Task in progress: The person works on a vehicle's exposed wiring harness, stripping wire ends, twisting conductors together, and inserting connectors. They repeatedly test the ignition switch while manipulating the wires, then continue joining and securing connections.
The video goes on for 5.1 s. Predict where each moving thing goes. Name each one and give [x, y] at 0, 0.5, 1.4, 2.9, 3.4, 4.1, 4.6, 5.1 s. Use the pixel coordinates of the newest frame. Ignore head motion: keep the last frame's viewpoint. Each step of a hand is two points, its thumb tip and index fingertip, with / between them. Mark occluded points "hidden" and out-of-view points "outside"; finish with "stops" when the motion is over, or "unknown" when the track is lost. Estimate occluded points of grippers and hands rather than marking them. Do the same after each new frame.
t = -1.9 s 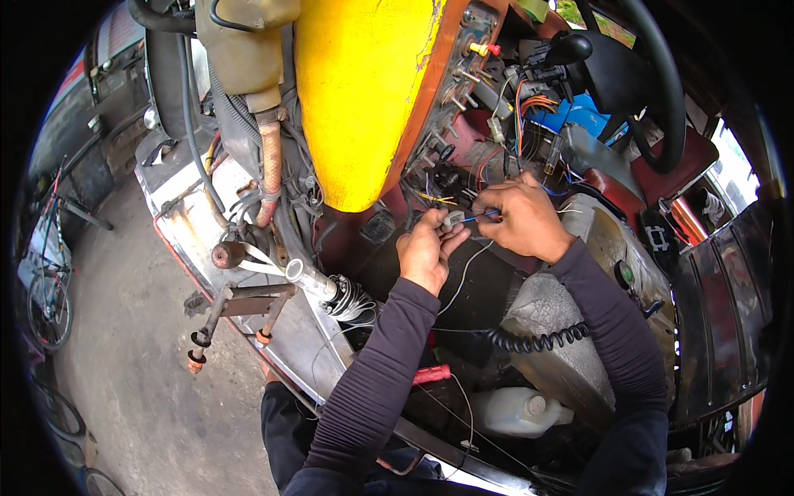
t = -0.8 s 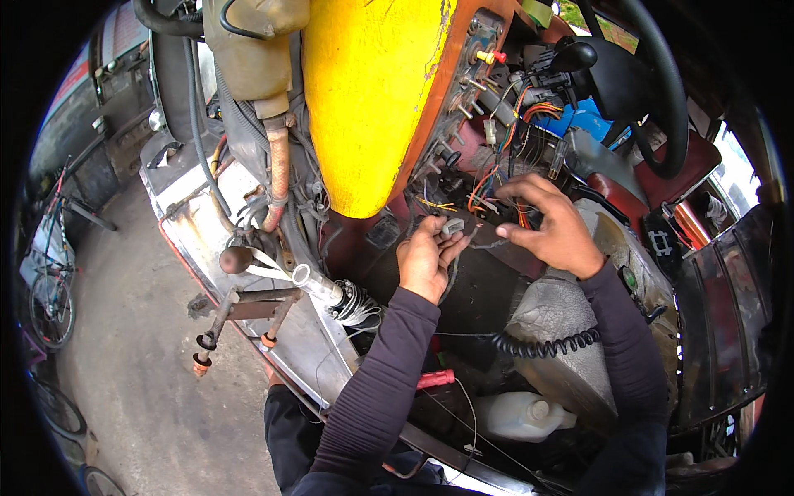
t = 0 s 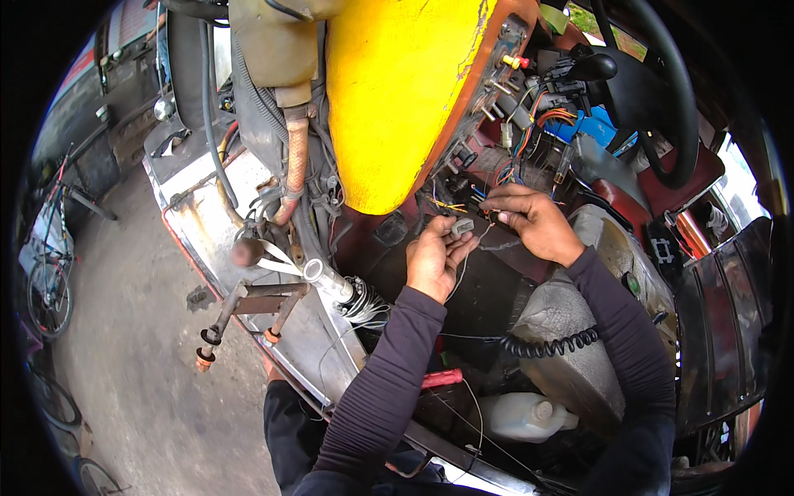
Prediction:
multicolored wiring harness: [509, 174] [523, 178] [530, 182] [522, 179] [530, 178] [526, 182] [526, 180] [514, 181]
left hand: [447, 217]/[453, 220] [448, 217]/[455, 220] [455, 217]/[462, 218] [462, 219]/[466, 220] [463, 219]/[467, 219] [456, 218]/[460, 218] [454, 217]/[461, 217] [448, 230]/[452, 232]
right hand: [498, 218]/[484, 206] [498, 220]/[491, 215] [492, 230]/[494, 221] [499, 230]/[498, 221] [495, 231]/[498, 219] [487, 232]/[490, 221] [488, 230]/[491, 219] [531, 233]/[519, 210]

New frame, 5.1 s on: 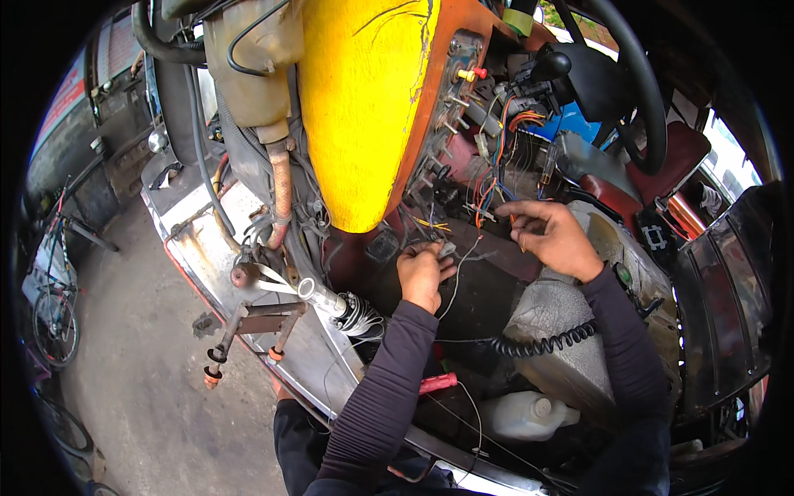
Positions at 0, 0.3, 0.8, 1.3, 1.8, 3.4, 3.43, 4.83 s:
small gray plastic connector: [447, 249] hidden hidden hidden [432, 256] hidden hidden hidden
thin gray test wire: [455, 278] [460, 265] [489, 255] [490, 247] [489, 249] [477, 234] [477, 235] [470, 224]
left hand: [437, 242]/[441, 243] [450, 244]/[444, 245] [491, 247]/[494, 248] [488, 238]/[493, 241] [488, 235]/[493, 237] [497, 238]/[494, 212] [498, 240]/[494, 212] [493, 237]/[477, 207]
right hand: [514, 237]/[501, 215] [507, 238]/[499, 235] [495, 244]/[499, 263] [501, 266]/[498, 257] [496, 245]/[494, 259] [512, 231]/[506, 225] [512, 232]/[506, 226] [505, 223]/[507, 237]

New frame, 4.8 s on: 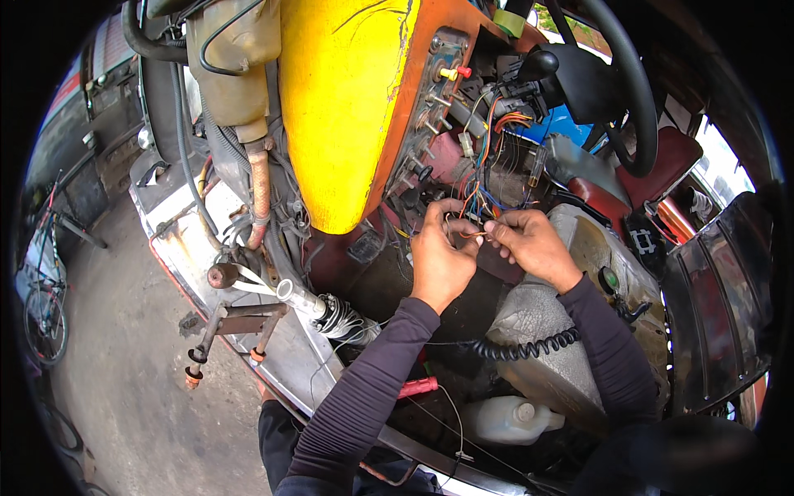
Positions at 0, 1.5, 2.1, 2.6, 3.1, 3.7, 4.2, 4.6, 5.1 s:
thin gray test wire: [449, 226] [450, 221] [436, 224] [452, 220] [466, 220] [460, 221] [448, 208] stops
left hand: [475, 239]/[458, 208] [474, 235]/[465, 207] [450, 234]/[454, 216] [476, 214]/[477, 207] [481, 221]/[478, 216] [478, 219]/[478, 217] [461, 203]/[463, 184] [476, 204]/[476, 179] [486, 209]/[487, 200]
right hand: [487, 225]/[489, 238] [486, 235]/[487, 244] [495, 231]/[501, 227] [495, 234]/[496, 221] [506, 229]/[501, 210] [493, 214]/[491, 196] [499, 218]/[494, 204] [497, 220]/[492, 203] [501, 210]/[502, 200]

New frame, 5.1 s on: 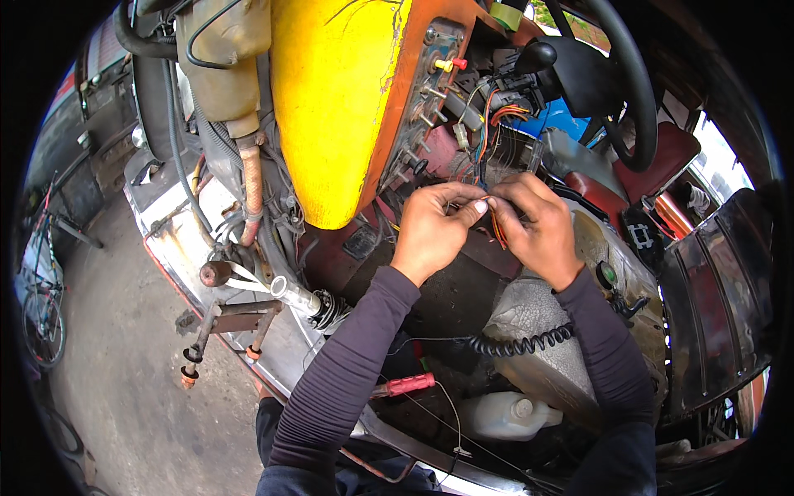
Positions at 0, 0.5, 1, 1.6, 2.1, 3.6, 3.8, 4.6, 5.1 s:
thin gray test wire: [452, 206] [463, 205] [483, 218] [471, 211] [441, 218] [397, 347] [398, 348] [463, 257] [476, 259]
left hand: [484, 204]/[485, 195] [480, 204]/[480, 198] [493, 218]/[494, 210] [483, 212]/[484, 207] [462, 208]/[460, 199] [390, 245]/[397, 248] [397, 249]/[405, 251] [466, 239]/[472, 236] [480, 245]/[484, 242]
right hand: [500, 205]/[500, 195] [512, 205]/[505, 197] [511, 208]/[507, 219] [503, 205]/[496, 208] [475, 208]/[460, 187] [511, 227]/[499, 217] [510, 224]/[497, 214] [503, 246]/[497, 239] [499, 251]/[497, 245]

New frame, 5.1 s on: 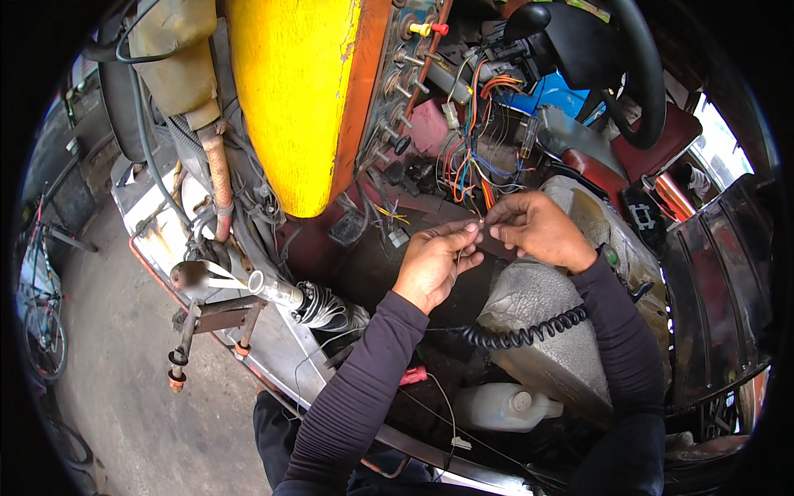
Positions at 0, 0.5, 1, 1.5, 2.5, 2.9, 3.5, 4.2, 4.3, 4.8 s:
small gray plastic connector: [398, 237] [398, 237] [398, 237] [398, 237] [398, 237] [398, 237] [413, 231] [427, 212] stops
multicolored wiring harness: [471, 166] [471, 168] [469, 169] [472, 172] [460, 169] [458, 167] [475, 149] [480, 158] stops
thin gray test wire: [463, 247] [464, 247] [465, 255] [478, 244] [438, 265] stops
left hand: [471, 227]/[476, 224] [473, 227]/[480, 224] [473, 231]/[476, 226] [481, 236]/[484, 232] [424, 222]/[427, 215] [374, 241]/[369, 240] [407, 220]/[411, 225] [414, 202]/[421, 204] stops
right hand: [492, 234]/[490, 227] [493, 230]/[491, 223] [494, 246]/[499, 234] [492, 224]/[494, 238] [491, 198]/[483, 187] [466, 187]/[449, 174] [446, 196]/[441, 192] [446, 215]/[450, 208] stops

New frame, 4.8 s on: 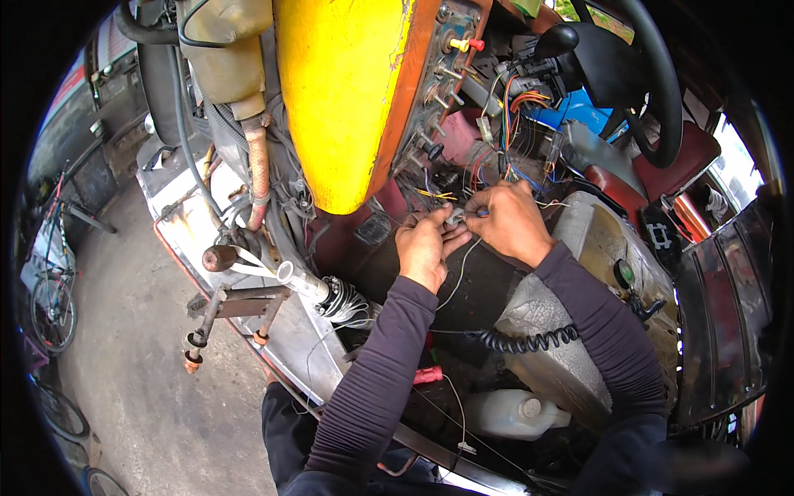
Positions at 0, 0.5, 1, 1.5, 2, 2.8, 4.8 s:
left hand: [444, 206]/[446, 209] [447, 208]/[443, 212] [442, 210]/[444, 211] [444, 212]/[447, 209] [445, 210]/[444, 206] [445, 217]/[439, 211] [462, 216]/[445, 208]
right hand: [470, 222]/[474, 216] [474, 221]/[477, 210] [486, 217]/[477, 207] [484, 213]/[480, 203] [477, 221]/[480, 212] [471, 221]/[475, 213] [489, 220]/[486, 206]

